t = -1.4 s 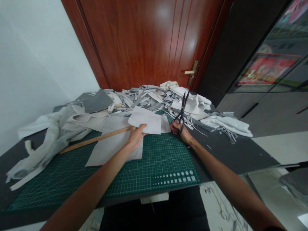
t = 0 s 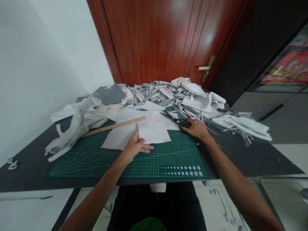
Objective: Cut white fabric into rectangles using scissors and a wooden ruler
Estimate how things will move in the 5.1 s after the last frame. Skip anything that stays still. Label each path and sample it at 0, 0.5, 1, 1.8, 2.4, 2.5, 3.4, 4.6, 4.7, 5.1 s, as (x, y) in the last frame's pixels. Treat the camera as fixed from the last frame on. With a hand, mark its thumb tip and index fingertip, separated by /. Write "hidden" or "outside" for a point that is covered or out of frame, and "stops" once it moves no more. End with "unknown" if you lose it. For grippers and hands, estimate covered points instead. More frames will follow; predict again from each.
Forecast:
small white fabric rectangle: (154, 132) (167, 151) (170, 151) (172, 154) (173, 156) (172, 155) (224, 148) (230, 149) stops
wooden ruler: (116, 126) (116, 126) (116, 126) (116, 126) (116, 126) (116, 126) (116, 126) (114, 132) (114, 131) (112, 131)
left hand: (149, 140)/(146, 131) (156, 154)/(152, 154) (163, 157)/(167, 145) (163, 142)/(162, 138) (170, 142)/(169, 140) (169, 141)/(169, 141) (169, 137)/(171, 147) (124, 137)/(125, 130) (121, 133)/(120, 128) (116, 131)/(117, 131)
right hand: (182, 127)/(186, 124) (182, 127)/(186, 123) (182, 127)/(185, 127) (182, 126)/(183, 121) (181, 125)/(185, 124) (183, 125)/(185, 125) (225, 137)/(231, 141) (183, 125)/(183, 121) stops

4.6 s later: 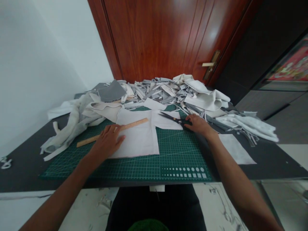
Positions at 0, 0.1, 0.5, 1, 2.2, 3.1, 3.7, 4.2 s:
wooden ruler: (114, 131) (113, 130) (110, 130) (108, 127) (137, 128) (136, 127) (140, 129) (141, 128)
left hand: (124, 136)/(126, 129) (121, 132)/(121, 126) (116, 129)/(117, 129) (113, 126)/(114, 126) (138, 128)/(139, 128) (139, 128)/(141, 128) (132, 126)/(134, 125) (76, 131)/(80, 129)
right hand: (186, 125)/(185, 120) (186, 124)/(187, 119) (185, 123)/(187, 119) (185, 123)/(186, 118) (161, 128)/(159, 128) (161, 128)/(158, 127) (172, 123)/(168, 120) (171, 124)/(166, 120)

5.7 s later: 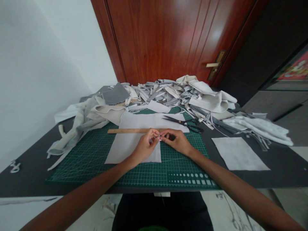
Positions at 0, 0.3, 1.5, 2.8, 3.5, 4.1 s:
small pink tailor's chalk: (160, 137) (161, 138) (139, 131) (156, 131) (163, 132) (159, 132)
left hand: (160, 137)/(159, 135) (156, 134)/(155, 130) (137, 128)/(137, 133) (136, 128)/(140, 131) stops
right hand: (159, 139)/(158, 136) (160, 138)/(159, 137) (139, 133)/(138, 135) (157, 133)/(156, 134) (162, 133)/(163, 134) (161, 133)/(160, 134)

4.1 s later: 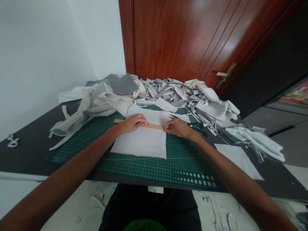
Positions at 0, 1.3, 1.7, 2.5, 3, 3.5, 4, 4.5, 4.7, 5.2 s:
large L-shaped white fabric: (145, 134) (145, 134) (145, 134) (145, 134) (145, 134) (153, 134) (158, 137) (153, 138) (155, 127) (155, 127)
wooden ruler: (147, 125) (146, 126) (147, 126) (146, 125) (125, 135) (135, 141) (141, 148) (142, 150) (143, 150) (141, 152)
small pink tailor's chalk: (165, 129) (136, 125) (136, 125) (173, 123) (159, 135) (165, 138) (169, 137) (160, 139) (159, 138) (154, 136)
left hand: (143, 122)/(147, 126) (136, 123)/(137, 124) (138, 123)/(135, 124) (140, 127)/(139, 125) (131, 133)/(120, 139) (135, 141)/(129, 148) (142, 147)/(148, 134) (142, 150)/(145, 136) (141, 151)/(144, 137) (139, 153)/(142, 140)
right hand: (167, 131)/(166, 132) (138, 126)/(136, 127) (138, 126)/(136, 128) (167, 123)/(166, 124) (157, 140)/(156, 142) (164, 139)/(163, 141) (169, 139)/(167, 141) (161, 139)/(160, 140) (160, 138)/(158, 139) (155, 137)/(154, 137)

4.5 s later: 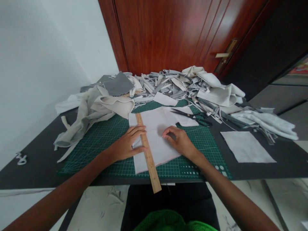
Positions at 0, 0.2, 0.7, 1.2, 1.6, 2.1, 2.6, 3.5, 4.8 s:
large L-shaped white fabric: (156, 135) (157, 124) stops
wooden ruler: (147, 149) (148, 149) (145, 152) (145, 153) (144, 153) (146, 153) (145, 151) (146, 152) (85, 138)
small pink tailor's chalk: (164, 135) (162, 135) (157, 133) (145, 134) (146, 133) (149, 144) (153, 156) (194, 139) (201, 135)
left hand: (147, 149)/(148, 134) (147, 150)/(147, 135) (145, 152)/(145, 139) (146, 152)/(146, 136) (147, 152)/(146, 137) (146, 152)/(144, 138) (147, 151)/(144, 137) (144, 149)/(152, 145) (109, 138)/(112, 139)
right hand: (165, 135)/(164, 137) (163, 135)/(161, 136) (158, 134)/(157, 134) (147, 133)/(145, 134) (148, 133)/(147, 134) (147, 133)/(148, 136) (152, 153)/(153, 158) (194, 138)/(194, 140) (203, 122)/(205, 118)

